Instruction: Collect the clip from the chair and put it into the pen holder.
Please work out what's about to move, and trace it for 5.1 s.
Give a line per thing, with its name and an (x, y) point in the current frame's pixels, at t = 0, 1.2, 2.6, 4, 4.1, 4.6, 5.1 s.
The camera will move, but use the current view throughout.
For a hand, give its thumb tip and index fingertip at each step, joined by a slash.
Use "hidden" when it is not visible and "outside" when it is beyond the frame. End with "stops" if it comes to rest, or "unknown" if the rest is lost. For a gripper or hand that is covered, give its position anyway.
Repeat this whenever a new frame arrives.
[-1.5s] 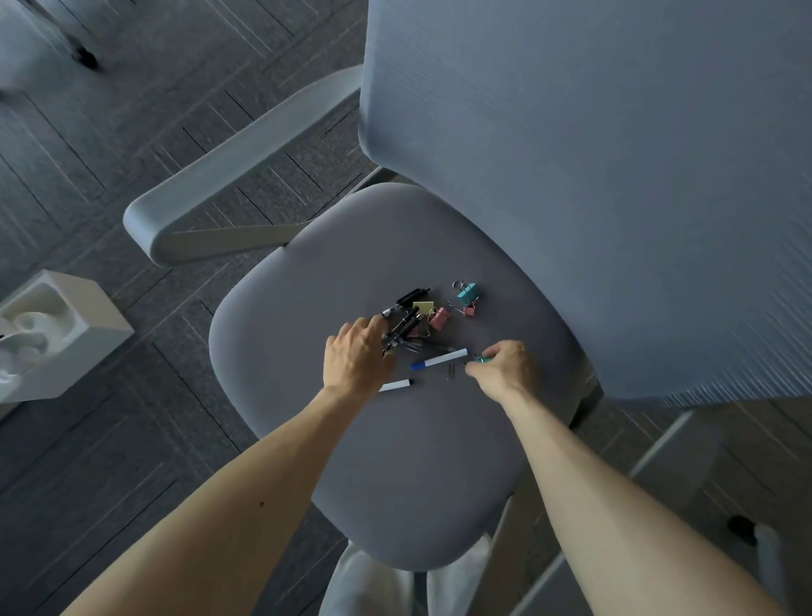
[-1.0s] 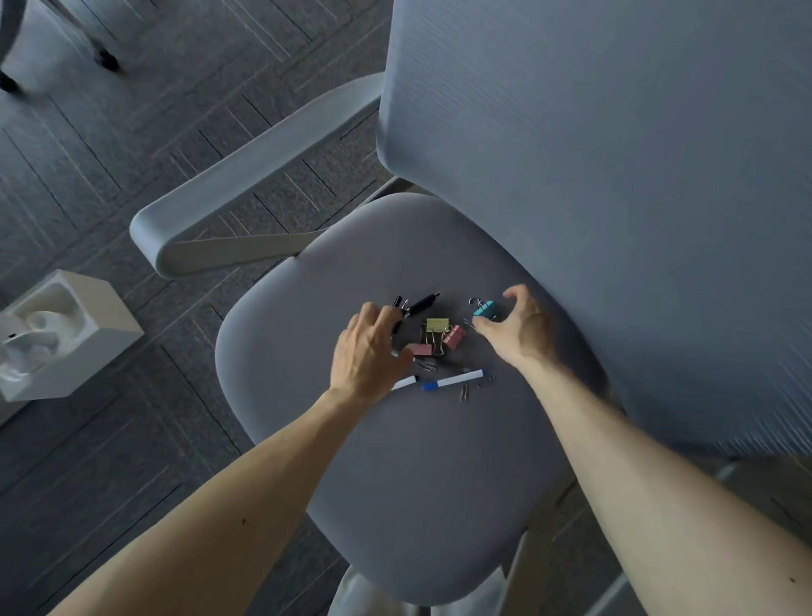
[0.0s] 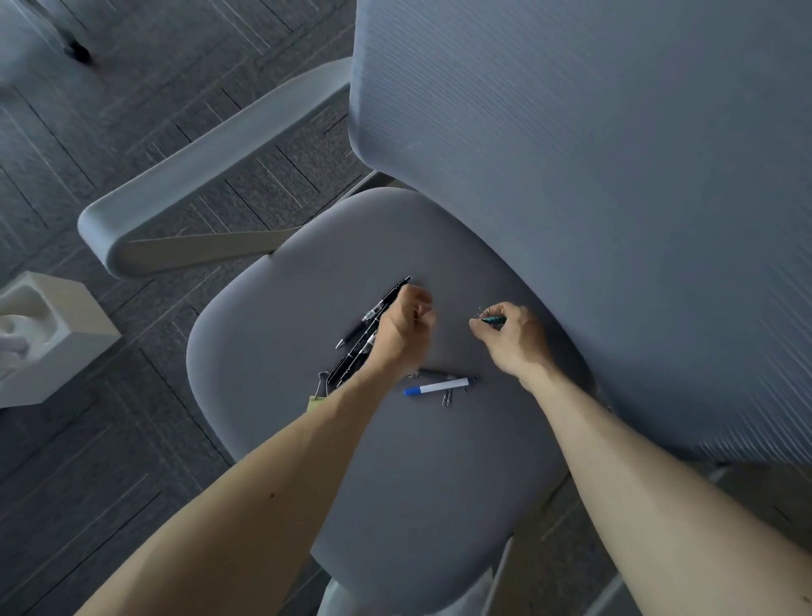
teal binder clips: (494, 321) (408, 366) hidden hidden hidden hidden hidden
pink and yellow binder clips: (422, 312) (307, 396) hidden hidden hidden hidden hidden
left hand: (424, 312)/(428, 305) (322, 407)/(301, 420) unknown
right hand: (473, 322)/(481, 320) (375, 376)/(386, 381) unknown

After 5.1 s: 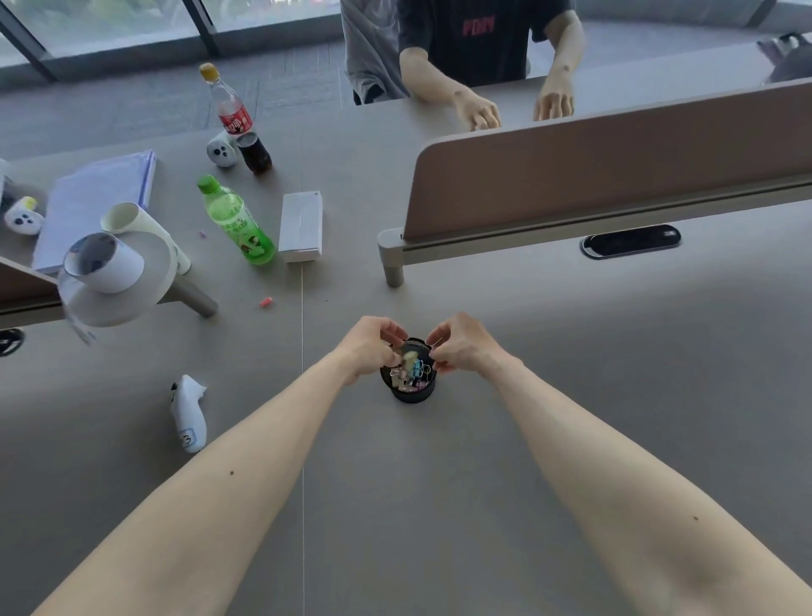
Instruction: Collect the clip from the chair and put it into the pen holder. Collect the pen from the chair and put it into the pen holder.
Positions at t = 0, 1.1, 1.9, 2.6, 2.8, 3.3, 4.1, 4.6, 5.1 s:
left hand: (393, 362)/(403, 343) (634, 615)/outside outside outside outside outside outside outside outside
right hand: (443, 358)/(431, 350) outside outside outside outside outside outside outside outside

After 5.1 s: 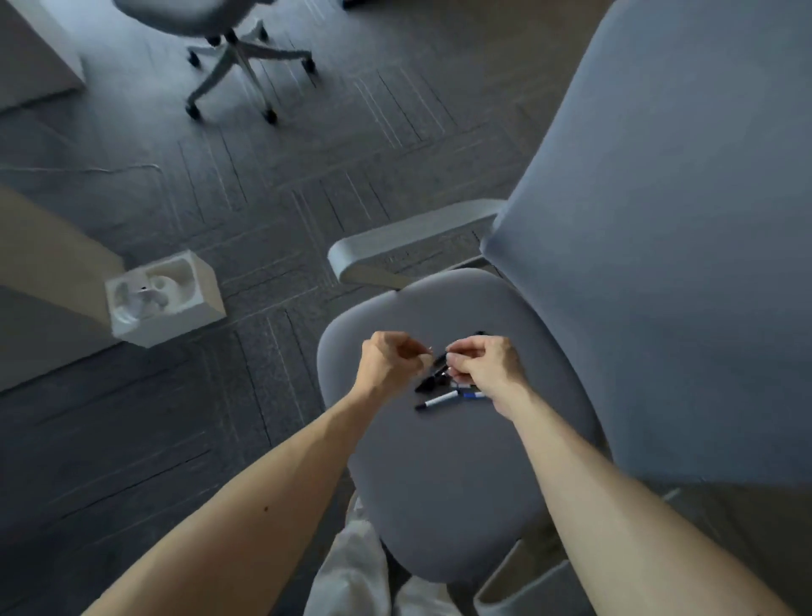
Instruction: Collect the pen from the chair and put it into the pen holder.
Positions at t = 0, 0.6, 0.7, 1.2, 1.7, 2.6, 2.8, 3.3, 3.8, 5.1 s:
bunch of black pens: (435, 375) (435, 375) (435, 375) (435, 375) (435, 375) (435, 375) (435, 375) (435, 375) (435, 375) (465, 377)
white pen with blue cap: (473, 394) (473, 394) (473, 394) (473, 394) (473, 394) (473, 394) (473, 394) (473, 394) (473, 394) (521, 409)
left hand: (424, 362)/(425, 360) outside unknown
right hand: (452, 364)/(450, 358) outside unknown

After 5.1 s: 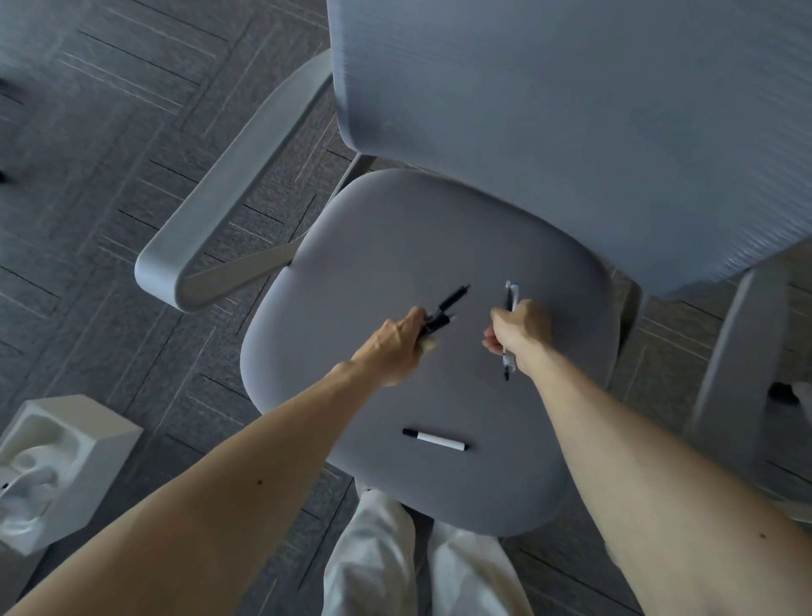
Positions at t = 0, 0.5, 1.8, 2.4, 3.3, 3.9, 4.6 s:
bunch of black pens: (434, 321) (442, 460) hidden hidden hidden hidden hidden
white pen with blue cap: (514, 311) (531, 334) hidden hidden hidden hidden hidden
white pen with black cap: (436, 439) (449, 504) hidden hidden hidden hidden hidden
left hand: (432, 340)/(418, 332) (429, 464)/(424, 445) unknown
right hand: (501, 316)/(495, 326) (522, 346)/(512, 344) unknown

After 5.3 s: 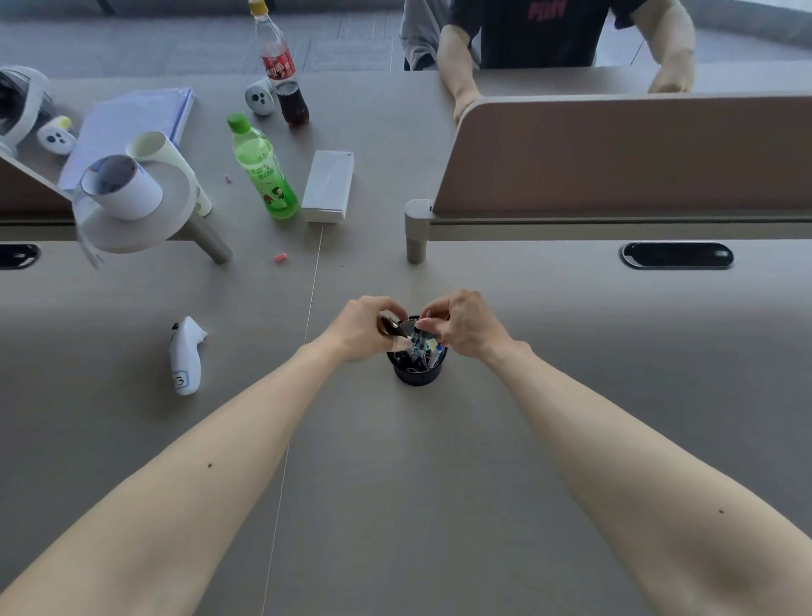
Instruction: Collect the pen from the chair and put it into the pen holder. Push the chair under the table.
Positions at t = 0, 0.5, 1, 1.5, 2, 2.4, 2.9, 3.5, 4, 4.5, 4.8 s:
bunch of black pens: (406, 331) (405, 296) stops
black mesh pen holder: (417, 353) (417, 353) (413, 331) (409, 314) stops
left hand: (407, 345)/(405, 322) (395, 342)/(391, 330) (385, 331)/(390, 326) (382, 301)/(370, 297) (287, 327)/(283, 335) outside unknown
right hand: (421, 322)/(424, 329) (437, 351)/(433, 339) (438, 326)/(432, 322) (437, 301)/(438, 298) (406, 298)/(405, 306) (106, 491)/(130, 489) unknown

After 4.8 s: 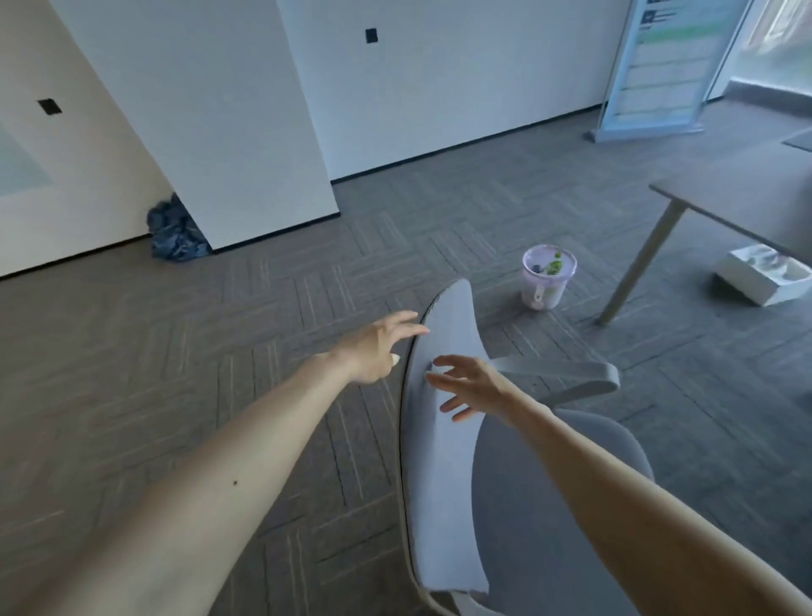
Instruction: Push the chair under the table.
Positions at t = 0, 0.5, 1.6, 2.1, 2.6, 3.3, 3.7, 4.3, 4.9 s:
gray office chair: (482, 464) (497, 478) (523, 463) (613, 409) (730, 325) outside outside outside hidden
left hand: (393, 353)/(424, 326) (418, 322)/(437, 312) (473, 375)/(467, 367) (599, 320)/(579, 311) (734, 244)/(712, 243) outside outside outside outside
right hand: (427, 374)/(432, 362) (418, 352)/(433, 357) (527, 466)/(570, 498) (676, 387)/(714, 419) outside outside outside outside unknown

